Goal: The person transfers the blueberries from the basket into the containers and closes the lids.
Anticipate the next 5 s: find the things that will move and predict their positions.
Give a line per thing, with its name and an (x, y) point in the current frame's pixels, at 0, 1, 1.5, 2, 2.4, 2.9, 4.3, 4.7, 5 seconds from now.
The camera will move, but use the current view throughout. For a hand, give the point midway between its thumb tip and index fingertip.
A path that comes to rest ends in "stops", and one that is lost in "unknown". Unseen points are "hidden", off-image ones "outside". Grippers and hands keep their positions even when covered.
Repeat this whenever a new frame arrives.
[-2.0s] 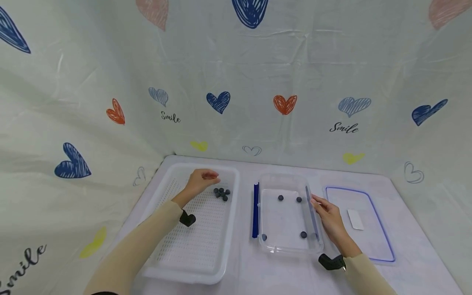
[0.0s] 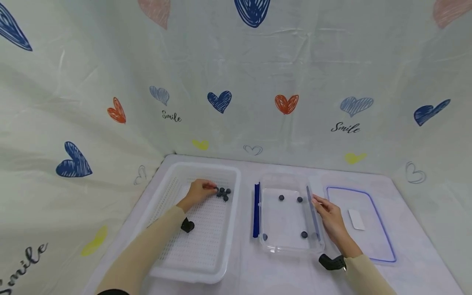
blueberry: (217, 189) (220, 178) (231, 171) (245, 167) (255, 168) (265, 172) (273, 176) (275, 176) (302, 210)
left hand: (213, 190) (217, 180) (227, 171) (241, 168) (252, 169) (263, 174) (271, 177) stops

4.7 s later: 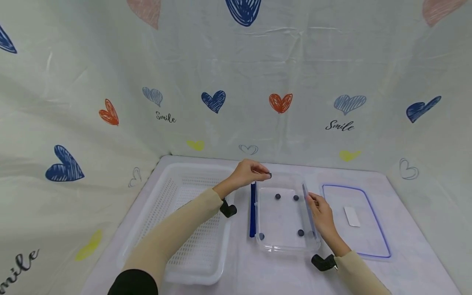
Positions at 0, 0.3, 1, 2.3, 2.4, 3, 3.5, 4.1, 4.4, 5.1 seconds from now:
blueberry: (270, 175) (298, 209) stops
blueberry: (215, 195) (215, 195) (215, 195) (215, 195) (215, 195) (216, 194) (215, 193) (212, 190) (211, 185) (222, 179)
left hand: (267, 177) (267, 177) (244, 167) (212, 188) (212, 190) (213, 196) (213, 196) (209, 192) (208, 187) (218, 181)

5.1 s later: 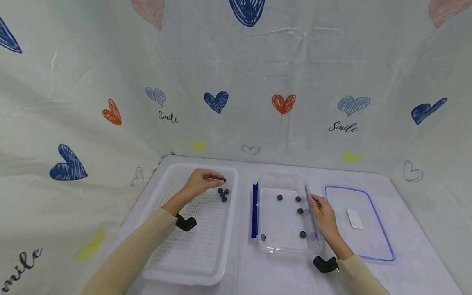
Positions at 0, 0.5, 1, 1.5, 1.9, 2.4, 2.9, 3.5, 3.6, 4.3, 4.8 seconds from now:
blueberry: (224, 179) (236, 180) (251, 179) (268, 184) (277, 187) (279, 217) stops
left hand: (220, 181) (233, 182) (248, 181) (266, 186) (275, 188) (276, 187) (263, 179) (243, 173) (241, 173) (225, 182) (221, 193)

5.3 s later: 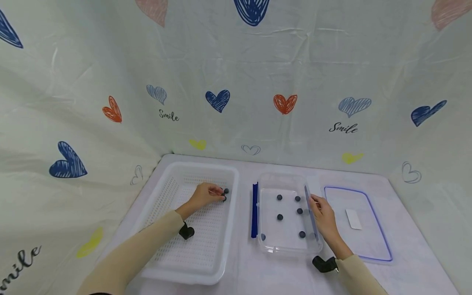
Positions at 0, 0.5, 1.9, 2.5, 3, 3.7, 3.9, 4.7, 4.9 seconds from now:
blueberry: (224, 198) (224, 197) (224, 196) (222, 196) (220, 192) (218, 180) (222, 179) (243, 177) (248, 177)
left hand: (220, 197) (223, 199) (224, 199) (220, 198) (215, 192) (214, 180) (217, 179) (239, 178) (243, 178)

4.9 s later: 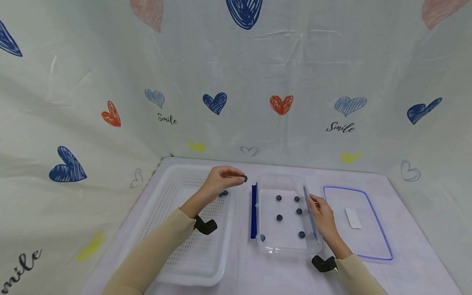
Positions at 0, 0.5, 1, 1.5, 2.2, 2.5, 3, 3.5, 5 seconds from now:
blueberry: (245, 178) (257, 181) (264, 184) (270, 188) (275, 211) stops
left hand: (241, 179) (253, 182) (261, 185) (268, 188) (266, 187) (256, 180) (240, 176) (223, 176) (210, 189)

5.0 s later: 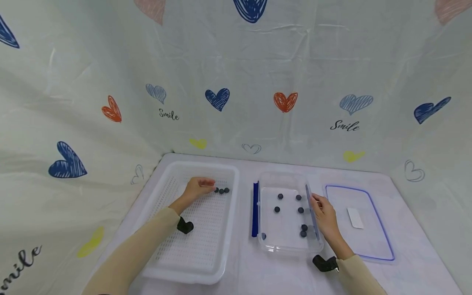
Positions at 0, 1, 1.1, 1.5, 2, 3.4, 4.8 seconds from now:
blueberry: (216, 189) (216, 189) (216, 189) (217, 189) (216, 190) (229, 181) (266, 187)
left hand: (211, 187) (214, 192) (214, 192) (214, 192) (213, 192) (227, 182) (263, 190)

